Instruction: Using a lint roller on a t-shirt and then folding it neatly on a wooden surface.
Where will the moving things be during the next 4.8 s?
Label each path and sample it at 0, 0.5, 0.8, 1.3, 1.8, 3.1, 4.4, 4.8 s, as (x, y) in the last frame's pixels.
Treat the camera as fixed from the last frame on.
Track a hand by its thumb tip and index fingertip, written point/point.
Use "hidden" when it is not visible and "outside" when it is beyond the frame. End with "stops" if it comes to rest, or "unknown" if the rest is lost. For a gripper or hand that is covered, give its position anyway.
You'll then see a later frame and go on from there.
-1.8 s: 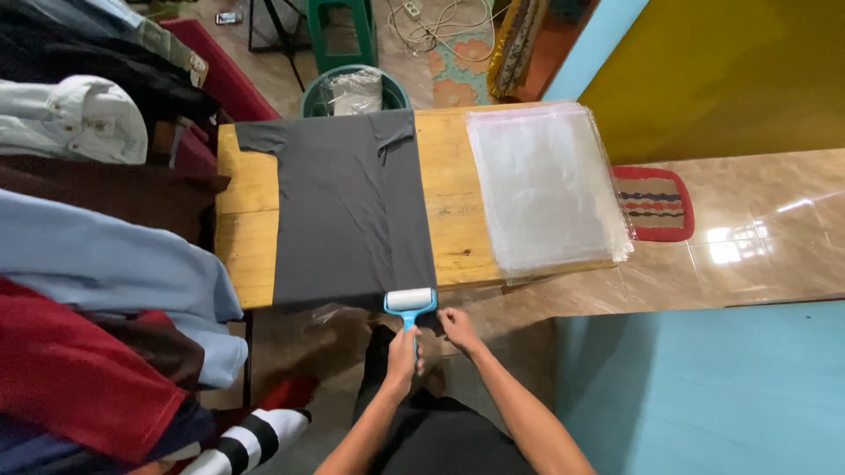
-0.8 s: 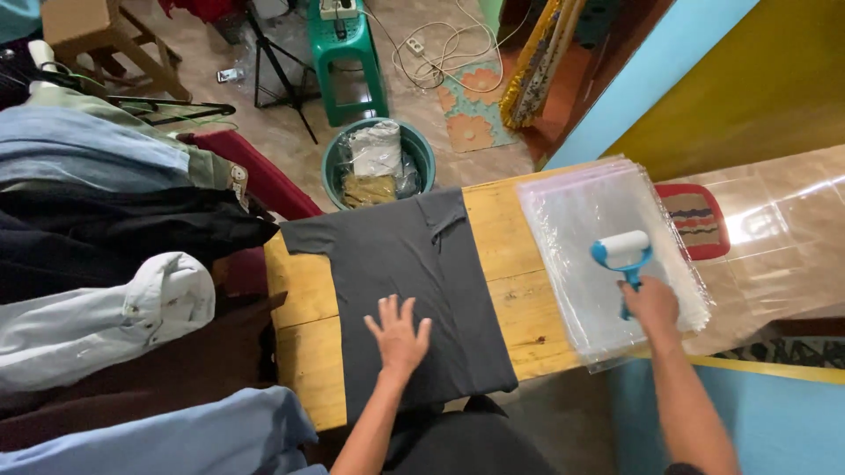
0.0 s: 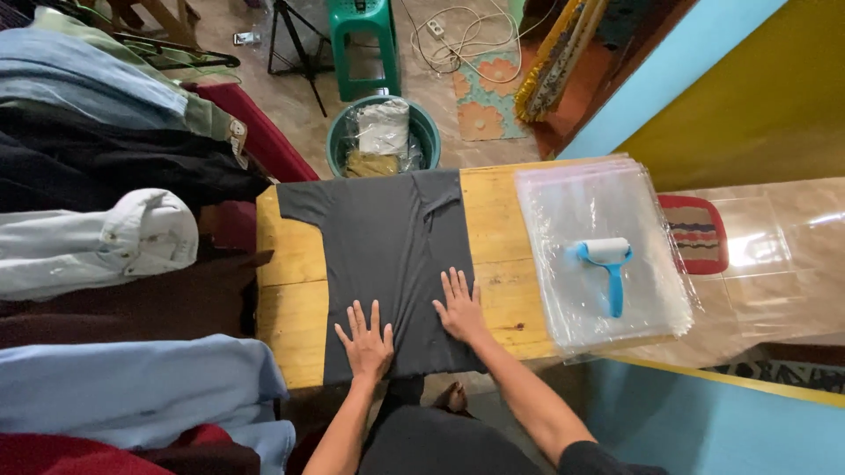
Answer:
dark grey t-shirt: (393, 273) (416, 275) (410, 274) (410, 274) (400, 266) (424, 262) (432, 262) (436, 255)
left hand: (388, 326)/(375, 301) (418, 385)/(397, 359) (383, 340)/(367, 326) (329, 242)/(313, 225) (314, 244)/(290, 233) (395, 210)/(396, 204) (384, 187)/(384, 186) (378, 184)/(373, 177)
right hand: (436, 302)/(443, 273) (466, 367)/(477, 335) (465, 323)/(474, 296) (437, 223)/(450, 201) (430, 218)/(436, 191) (412, 200)/(404, 212) (431, 199)/(424, 206) (451, 184)/(442, 177)

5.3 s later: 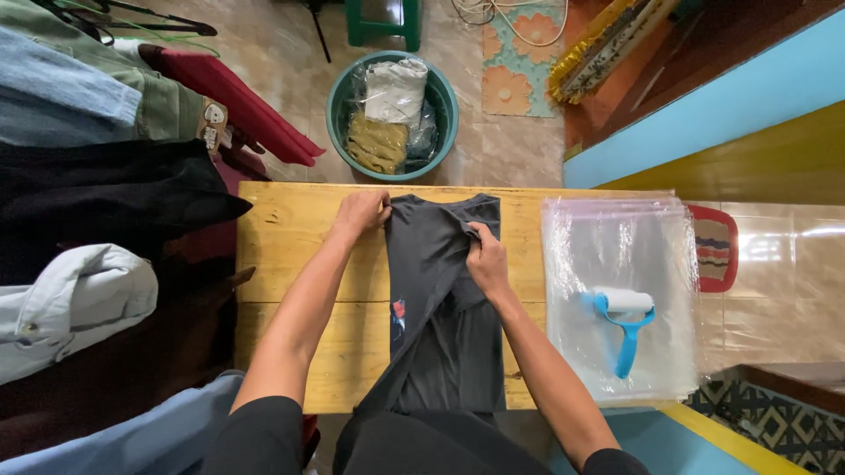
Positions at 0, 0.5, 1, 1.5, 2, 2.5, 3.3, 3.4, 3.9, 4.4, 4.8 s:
dark grey t-shirt: (444, 303) (440, 298) (437, 302) (440, 298) (441, 316) (444, 318) (449, 319) (447, 331) (454, 328) (444, 327) (431, 318)
left hand: (388, 209)/(384, 204) (420, 272)/(421, 239) (435, 252)/(423, 219) (386, 376)/(365, 345) (418, 413)/(413, 390) (431, 446)/(425, 420) (398, 449)/(391, 429) (397, 450)/(390, 430) (411, 411)/(402, 413) (397, 442)/(390, 443) (387, 375)/(383, 372)
right hand: (475, 238)/(466, 225) (457, 288)/(490, 259) (450, 261)/(473, 234) (422, 365)/(419, 367) (435, 400)/(428, 388) (437, 378)/(434, 375) (441, 437)/(447, 425) (449, 443)/(454, 434) (463, 404)/(471, 401) (475, 412)/(480, 416) (448, 320)/(458, 328)

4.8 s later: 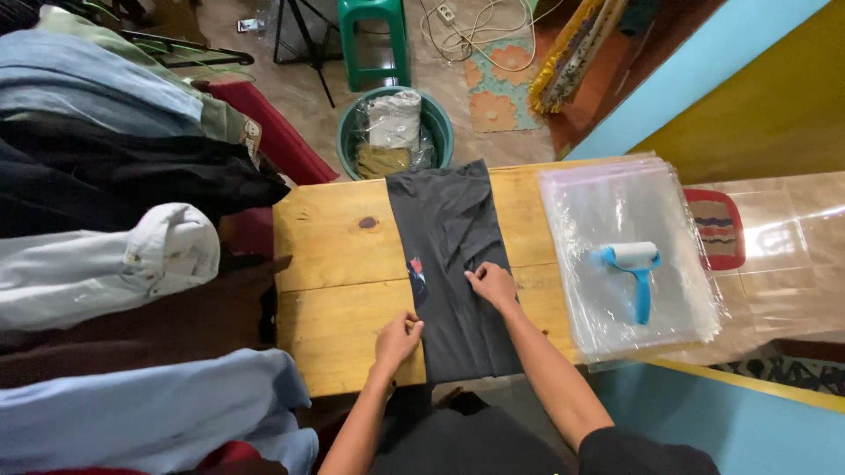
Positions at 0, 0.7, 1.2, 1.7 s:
left hand: (419, 327)/(415, 328) (401, 317)/(400, 325) (382, 294)/(383, 302) (368, 202)/(367, 214)
right hand: (468, 275)/(479, 283) (470, 245)/(481, 250) (477, 216)/(480, 219) (451, 198)/(455, 183)

